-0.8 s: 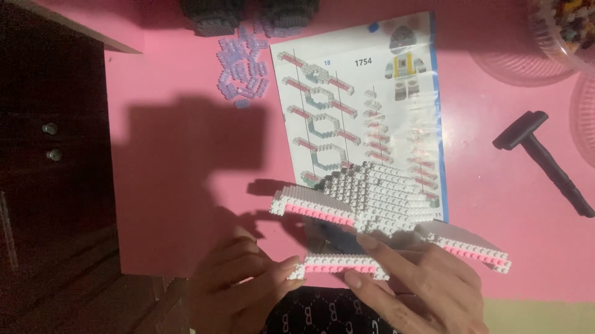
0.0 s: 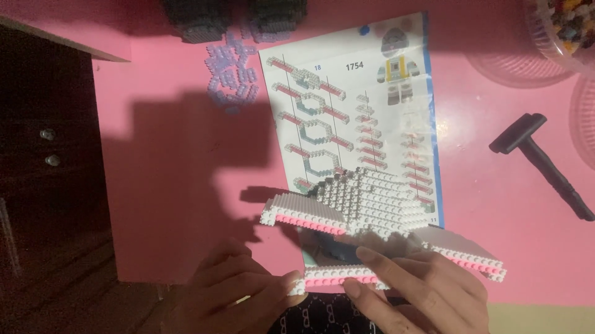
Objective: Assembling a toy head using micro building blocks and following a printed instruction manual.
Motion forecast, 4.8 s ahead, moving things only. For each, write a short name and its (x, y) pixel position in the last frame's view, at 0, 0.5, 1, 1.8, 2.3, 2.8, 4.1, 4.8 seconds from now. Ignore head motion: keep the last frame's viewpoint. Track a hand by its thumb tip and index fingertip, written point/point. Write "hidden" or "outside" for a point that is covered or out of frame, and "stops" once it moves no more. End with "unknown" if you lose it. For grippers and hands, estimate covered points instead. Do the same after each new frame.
small white and pink block strip: (337, 277) (338, 276) (338, 278) (333, 281) (331, 278) (304, 255) (290, 264) (280, 265)
left hand: (296, 284)/(288, 284) (295, 286)/(285, 287) (292, 287)/(285, 286) (306, 284)/(294, 282) (309, 282)/(292, 274) (269, 254)/(262, 254) (243, 278)/(255, 253) (253, 267)/(246, 255)
right hand: (349, 274)/(365, 253) (348, 272)/(361, 253) (346, 275)/(358, 255) (343, 279)/(340, 274) (344, 286)/(333, 274) (333, 240)/(318, 255) (324, 263)/(302, 267) (325, 266)/(293, 272)

